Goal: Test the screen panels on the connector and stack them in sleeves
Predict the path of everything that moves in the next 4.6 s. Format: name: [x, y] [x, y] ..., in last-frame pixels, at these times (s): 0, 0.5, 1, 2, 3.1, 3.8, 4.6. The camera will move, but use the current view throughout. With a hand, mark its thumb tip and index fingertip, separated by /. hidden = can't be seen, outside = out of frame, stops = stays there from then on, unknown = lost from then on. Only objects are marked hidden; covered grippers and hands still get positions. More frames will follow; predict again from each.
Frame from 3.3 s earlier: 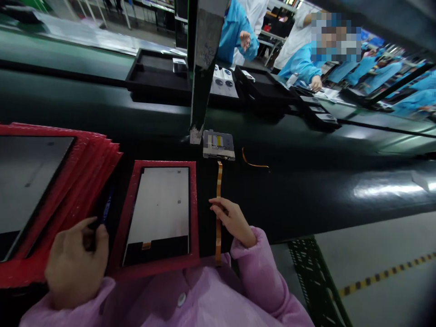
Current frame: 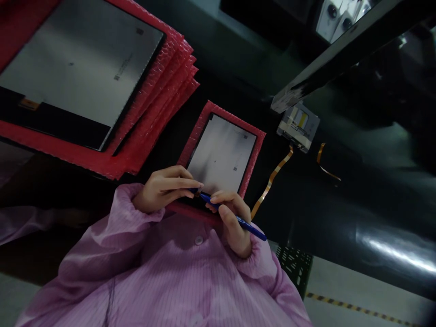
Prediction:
screen panel: [219, 163] [214, 165] [214, 165] [214, 165] [245, 176] [250, 169] [252, 168]
red bubble sleeve: [218, 165] [218, 165] [218, 165] [218, 165] [253, 183] [258, 174] [258, 174]
blue pen: [233, 216] [234, 252] [174, 138] [169, 144] stops
long orange flex cable: [270, 182] [270, 182] [270, 182] [271, 194] [287, 174] [277, 181] [271, 179]
left hand: [195, 193]/[204, 188] [207, 236]/[229, 223] [170, 162]/[169, 140] [208, 203]/[211, 179] [232, 214]/[237, 195] [235, 214]/[237, 203] [237, 214]/[236, 199]
right hand: [221, 207]/[212, 204] [221, 246]/[213, 208] [235, 238]/[229, 229] [257, 231]/[246, 229] [293, 187]/[286, 186] [247, 194]/[244, 191] [242, 201]/[235, 199]

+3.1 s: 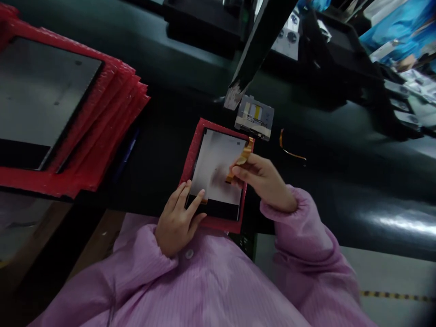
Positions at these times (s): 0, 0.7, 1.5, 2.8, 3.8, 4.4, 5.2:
screen panel: [218, 174] [221, 166] [222, 165] [222, 163] [224, 165] [220, 169] hidden
red bubble sleeve: [216, 177] [217, 167] stops
long orange flex cable: [240, 161] [239, 170] [233, 170] stops
left hand: [203, 212]/[203, 192] [205, 211]/[206, 200] [207, 211]/[201, 195] [203, 213]/[206, 206] [201, 213]/[206, 201] [195, 189]/[190, 177] [194, 190]/[197, 171]
right hand: [232, 168]/[233, 170] [210, 187]/[208, 186] [209, 196]/[201, 196] [208, 197]/[203, 199] [211, 198]/[209, 195] [202, 216]/[219, 183] unknown

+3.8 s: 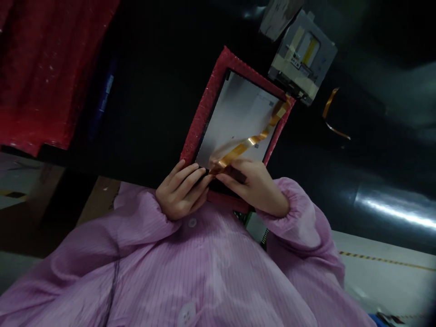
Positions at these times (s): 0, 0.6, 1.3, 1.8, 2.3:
screen panel: [238, 132] [237, 137] hidden hidden [253, 148]
left hand: [205, 188]/[213, 177] [201, 163]/[194, 144] [198, 162]/[204, 138] [194, 164]/[200, 140] [200, 166]/[208, 69]
right hand: [220, 175]/[217, 170] [205, 192]/[232, 157] unknown

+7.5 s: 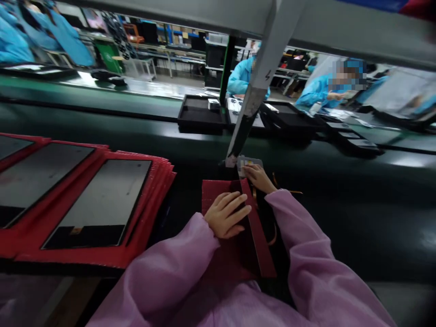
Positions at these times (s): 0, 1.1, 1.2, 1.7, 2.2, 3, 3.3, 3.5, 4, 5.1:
screen panel: [244, 232] [234, 187] [234, 189] [239, 193] [240, 194] [245, 223] [245, 218] [245, 218] [246, 222] [247, 223]
left hand: [244, 231]/[250, 208] [247, 224]/[252, 207] [247, 224]/[252, 207] [249, 224]/[254, 207] [250, 225]/[255, 208] [242, 230]/[249, 209] stops

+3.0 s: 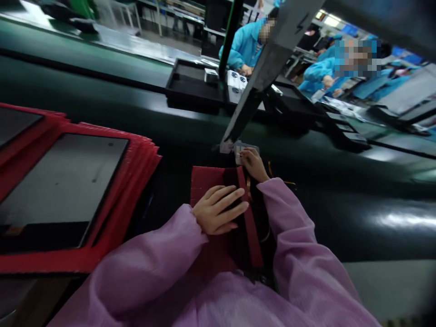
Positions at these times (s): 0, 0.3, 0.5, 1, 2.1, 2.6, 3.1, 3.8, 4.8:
screen panel: [240, 223] [240, 216] [241, 217] [242, 221] [243, 223] [238, 220] [240, 219] [241, 213] [242, 208]
left hand: [237, 230]/[246, 206] [233, 229]/[242, 207] [234, 229]/[242, 207] [236, 229]/[244, 206] [236, 231]/[247, 206] [238, 231]/[248, 205] [239, 231]/[250, 205] [211, 181]/[216, 171] [218, 241]/[222, 204]
right hand: [242, 157]/[238, 154] [241, 159]/[235, 156] [240, 159]/[234, 155] [240, 160]/[234, 155] [241, 159]/[234, 154] [245, 152]/[240, 150] [239, 165]/[234, 148] [240, 166]/[233, 149] [248, 170]/[241, 154]

